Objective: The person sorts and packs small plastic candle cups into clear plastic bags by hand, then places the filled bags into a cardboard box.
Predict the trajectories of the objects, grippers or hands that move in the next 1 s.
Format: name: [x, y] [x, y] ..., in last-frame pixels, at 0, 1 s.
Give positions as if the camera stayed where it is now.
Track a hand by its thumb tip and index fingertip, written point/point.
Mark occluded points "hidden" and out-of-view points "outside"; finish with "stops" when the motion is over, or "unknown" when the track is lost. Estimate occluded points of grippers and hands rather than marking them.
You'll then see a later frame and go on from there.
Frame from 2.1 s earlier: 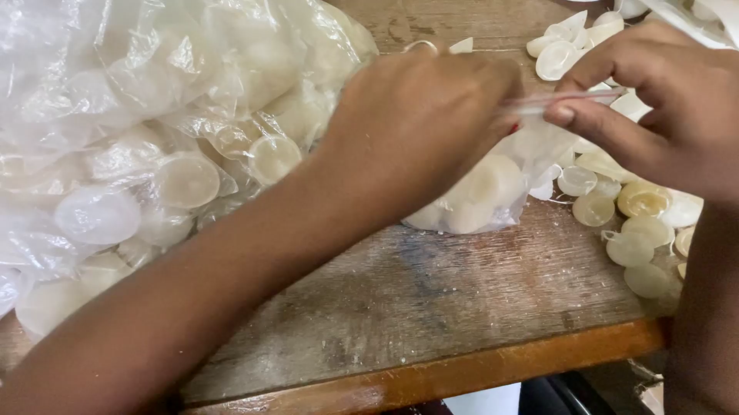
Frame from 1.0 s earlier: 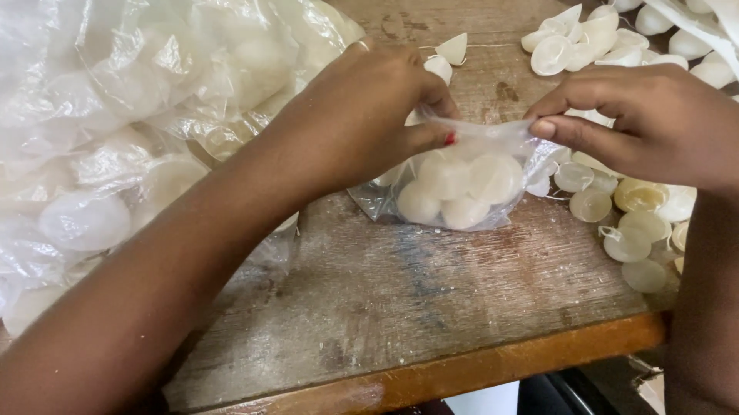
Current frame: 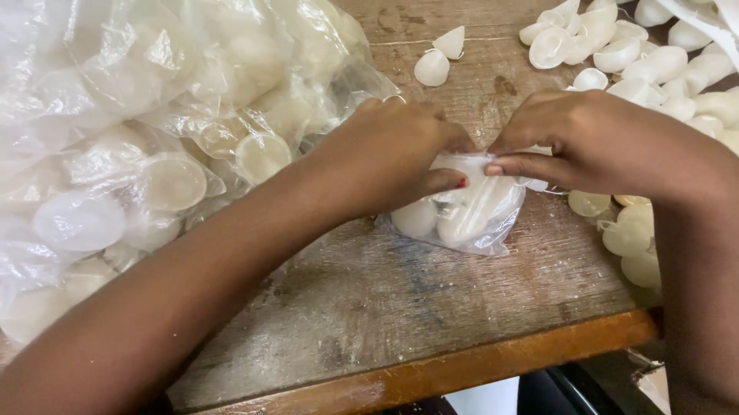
clear zip bag of candle cups: [462, 205] [378, 28]
left hand: [463, 192]/[467, 155] [354, 11]/outside
right hand: [501, 174]/[502, 161] [530, 99]/[522, 71]

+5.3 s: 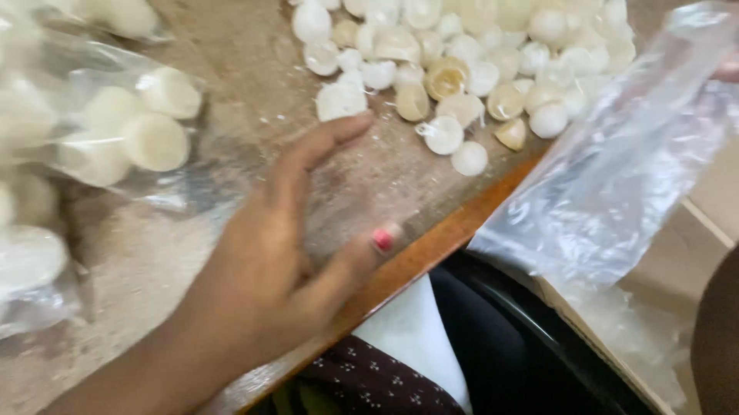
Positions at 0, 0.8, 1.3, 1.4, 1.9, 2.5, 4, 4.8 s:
clear plastic zip bag: [618, 161] [327, 133] [321, 124] [321, 120] [244, 100] [248, 83] [309, 22] [304, 14]
left hand: [374, 229]/[343, 118] [236, 194]/[252, 154] [270, 228]/[271, 168] [259, 212]/[269, 172] [235, 138]/[234, 134] [200, 131]/[203, 81] [232, 38]/outside [222, 38]/outside
right hand: [664, 89]/[626, 77] [314, 28]/[316, 28] [307, 9]/[306, 19] [308, 2]/[309, 14] [321, 160]/[296, 117] [356, 208]/[309, 151] outside outside

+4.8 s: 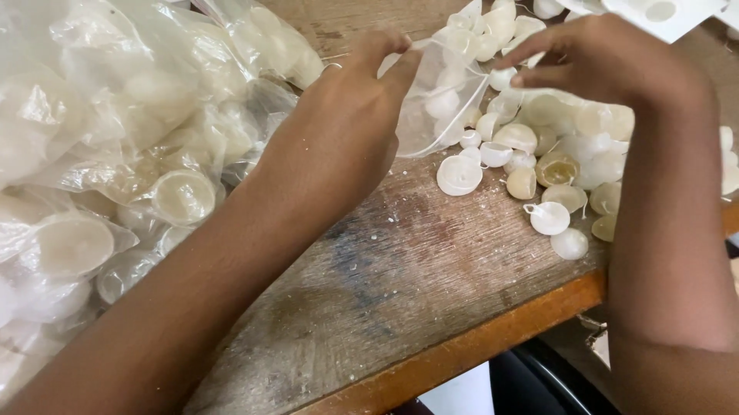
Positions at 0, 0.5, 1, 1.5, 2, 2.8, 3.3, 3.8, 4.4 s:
clear plastic zip bag: [436, 98] [437, 106] [438, 105] [436, 100] [434, 108] [434, 106] [438, 107] [426, 111] [410, 113]
translucent plastic candle cup: hidden [519, 93] [511, 56] hidden hidden hidden hidden hidden hidden
white plastic candle cup: [495, 154] [495, 154] [495, 154] [495, 154] [495, 154] [495, 154] [504, 112] [444, 102] hidden
left hand: [361, 107]/[401, 49] [367, 112]/[405, 58] [368, 109]/[407, 53] [362, 110]/[411, 44] [360, 116]/[410, 51] [363, 118]/[411, 49] [367, 120]/[416, 51] [366, 118]/[415, 51] [357, 133]/[401, 58]
right hand: [517, 78]/[505, 58] [510, 114]/[499, 86] [519, 68]/[507, 40] [501, 66]/[493, 51] [491, 118]/[495, 89] [505, 139]/[489, 120] [514, 135]/[501, 100] [465, 95]/[455, 71] [512, 105]/[496, 71]

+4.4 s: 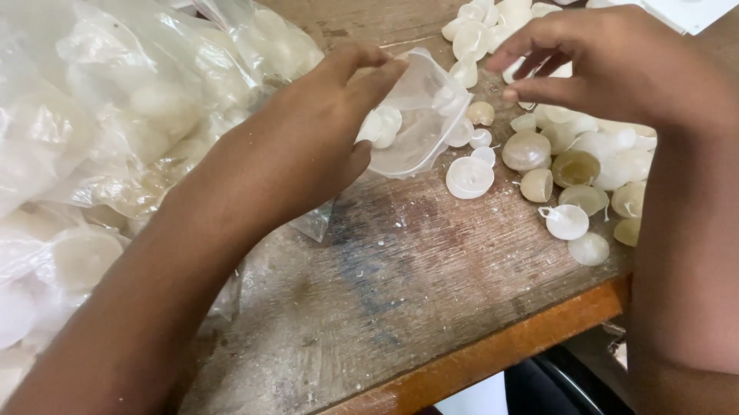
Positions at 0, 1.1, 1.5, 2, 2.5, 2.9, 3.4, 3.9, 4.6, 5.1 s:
clear plastic zip bag: [410, 115] [442, 113] [420, 146] [426, 145] [423, 131] [426, 124] [430, 118] [428, 134] [420, 145] [433, 161]
left hand: [357, 137]/[400, 60] [373, 64]/[329, 61] [384, 100]/[376, 76] [410, 97]/[391, 81] [385, 58]/[356, 12] [385, 88]/[367, 21] [383, 103]/[390, 47] [380, 96]/[369, 85] [369, 99]/[381, 72] [419, 154]/[410, 133]
right hand: [517, 103]/[501, 69] [532, 34]/[535, 25] [457, 106]/[463, 60] [457, 99]/[470, 71] [471, 119]/[472, 52] [489, 80]/[484, 37] [493, 79]/[489, 38] [480, 109]/[476, 80] [455, 143]/[444, 92] [454, 151]/[445, 128]

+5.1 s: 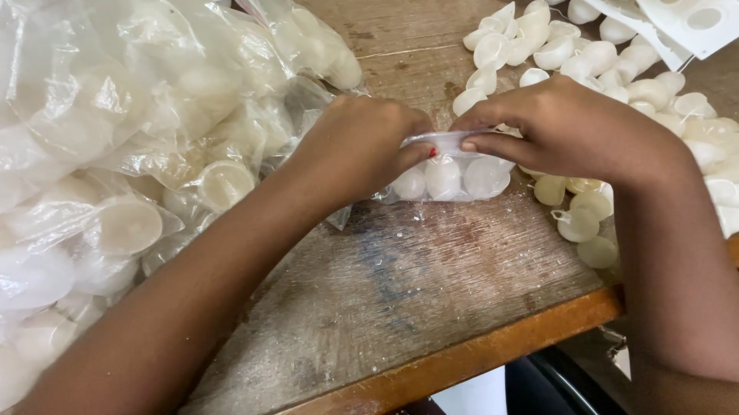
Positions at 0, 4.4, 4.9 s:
clear plastic zip bag: hidden outside [425, 210]
left hand: [438, 159]/[430, 139] [360, 323]/[382, 292] [386, 266]/[359, 172]
right hand: [471, 158]/[464, 136] outside [439, 135]/[430, 99]

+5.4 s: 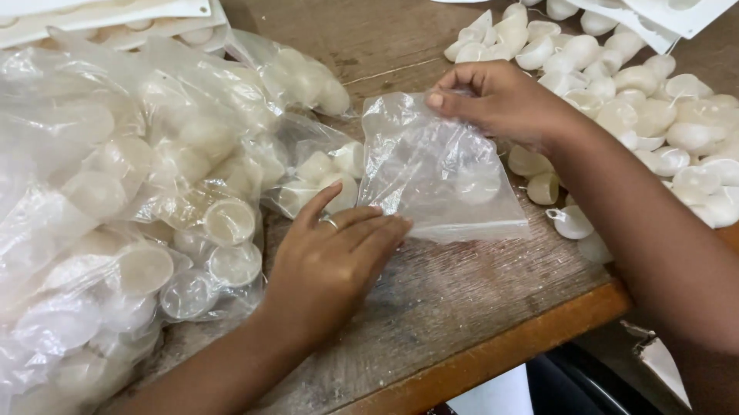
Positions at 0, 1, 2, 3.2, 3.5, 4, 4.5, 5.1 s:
clear plastic zip bag: [436, 171] [400, 173] [372, 124] [435, 148] [420, 129] [442, 124] [445, 126] [437, 136]
translucent plastic candle cup: hidden hidden hidden [535, 108] [441, 113] hidden hidden hidden
translucent plastic candle cup: hidden hidden hidden hidden hidden hidden [583, 112] [446, 122]
left hand: [395, 238]/[403, 222] [365, 179]/[366, 180] [403, 230]/[424, 186] [364, 168]/[419, 109] [377, 152]/[416, 78] [390, 153]/[425, 85] [377, 147]/[424, 91] [385, 145]/[425, 85]
right hand: [432, 100]/[435, 100] [436, 181]/[441, 160] [417, 201]/[410, 171] [542, 103]/[525, 71] [433, 132]/[425, 96] [601, 98]/[592, 82] [580, 128]/[580, 96] [445, 138]/[437, 108]

